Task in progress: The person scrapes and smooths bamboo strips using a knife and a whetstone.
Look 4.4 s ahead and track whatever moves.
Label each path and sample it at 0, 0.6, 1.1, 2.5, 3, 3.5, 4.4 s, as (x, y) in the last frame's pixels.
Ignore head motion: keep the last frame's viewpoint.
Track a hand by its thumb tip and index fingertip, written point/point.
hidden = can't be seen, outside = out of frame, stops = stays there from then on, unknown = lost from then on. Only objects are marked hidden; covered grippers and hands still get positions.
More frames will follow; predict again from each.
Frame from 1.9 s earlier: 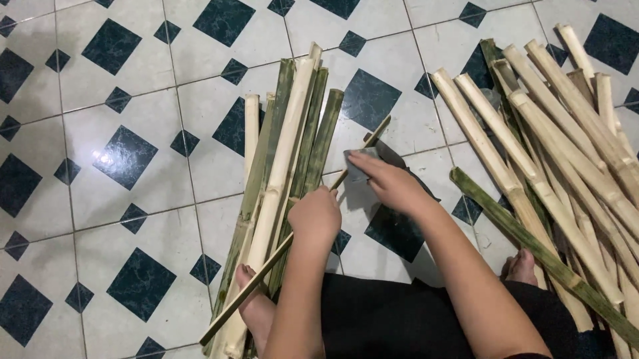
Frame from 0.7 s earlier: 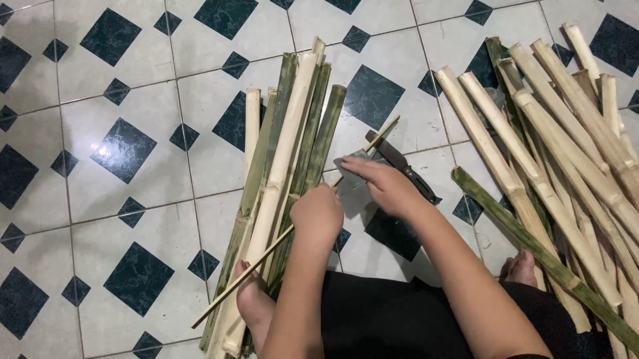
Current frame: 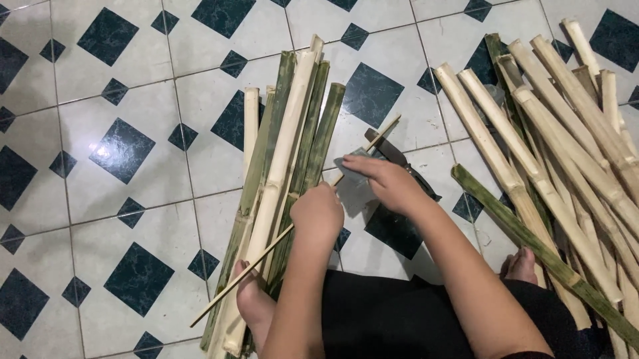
thin bamboo strip: (292, 226) (291, 228) (292, 227) (295, 233) (297, 233) (300, 238) (298, 241)
gray sandpaper piece: (353, 167) (358, 164) (353, 176) (351, 164) (346, 166) (346, 167) (341, 171)
left hand: (331, 186)/(327, 200) (332, 186)/(326, 198) (331, 191)/(325, 195) (331, 199)/(324, 197) (326, 204)/(322, 193) (330, 211)/(325, 186) (328, 213)/(320, 196)
right hand: (376, 177)/(343, 164) (383, 173)/(350, 158) (377, 180)/(343, 166) (366, 182)/(345, 163) (361, 183)/(341, 164) (360, 183)/(338, 165) (355, 187)/(334, 171)

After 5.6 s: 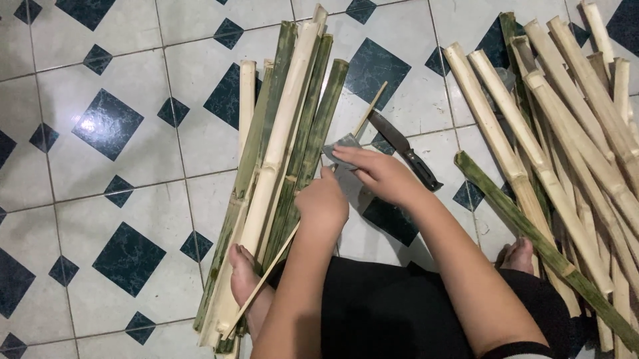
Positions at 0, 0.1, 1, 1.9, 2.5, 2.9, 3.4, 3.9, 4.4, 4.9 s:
right hand: (356, 169)/(334, 154) (363, 164)/(339, 147) (356, 163)/(340, 149) (355, 169)/(336, 154) (369, 172)/(345, 154) (371, 174)/(344, 155) (369, 175)/(343, 156) (368, 175)/(343, 155) (367, 176)/(343, 155) (368, 169)/(340, 156)

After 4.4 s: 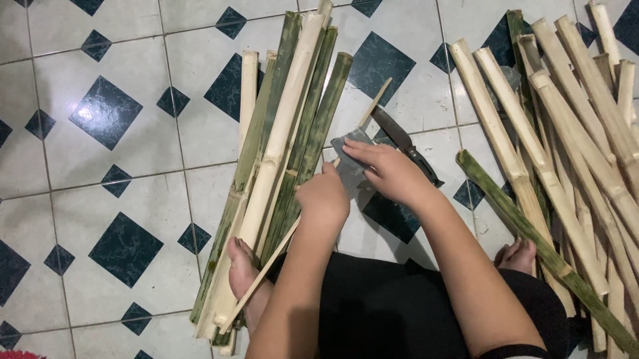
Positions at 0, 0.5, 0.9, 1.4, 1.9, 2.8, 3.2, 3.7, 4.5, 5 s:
gray sandpaper piece: (350, 160) (350, 158) (352, 138) (355, 146) (363, 133) (359, 140) (359, 144) (356, 147) (355, 154) (359, 152)
left hand: (329, 192)/(322, 171) (328, 193)/(322, 170) (329, 198)/(324, 177) (328, 202)/(323, 185) (332, 200)/(326, 185) (335, 189)/(329, 187) stops
right hand: (369, 171)/(345, 149) (370, 164)/(342, 150) (379, 151)/(351, 139) (376, 168)/(357, 148) (387, 157)/(356, 132) (390, 156)/(355, 139) (390, 158)/(358, 137) (386, 160)/(353, 143) (380, 167)/(351, 149) (387, 159)/(352, 145)

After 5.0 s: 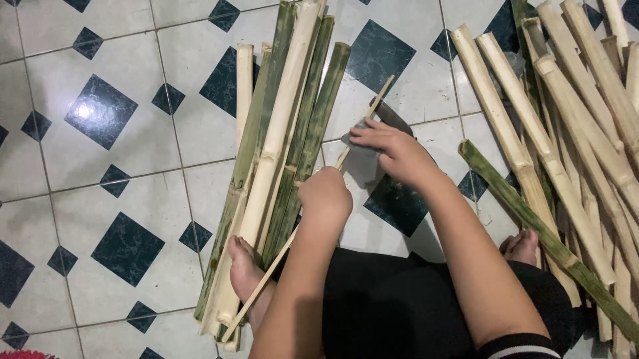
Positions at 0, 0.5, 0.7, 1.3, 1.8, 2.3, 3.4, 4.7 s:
left hand: (333, 190)/(329, 187) (333, 189)/(330, 189) (333, 189)/(330, 190) (331, 190)/(329, 188) (333, 193)/(331, 191) (332, 188)/(331, 189) (333, 186)/(331, 189) (337, 172)/(330, 186)

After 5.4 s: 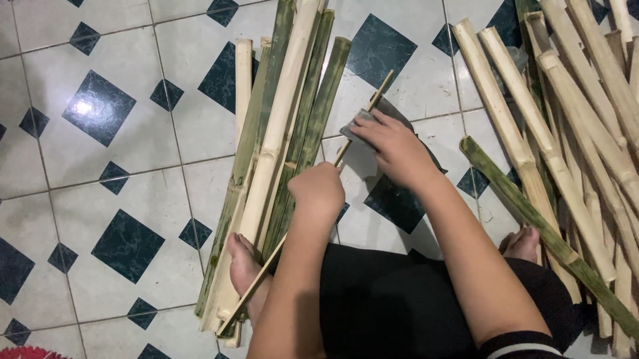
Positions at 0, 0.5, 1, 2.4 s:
gray sandpaper piece: (356, 130) (347, 143) (361, 137) (361, 135)
right hand: (381, 152)/(353, 129) (378, 156)/(343, 141) (389, 148)/(358, 128) (393, 150)/(357, 130)

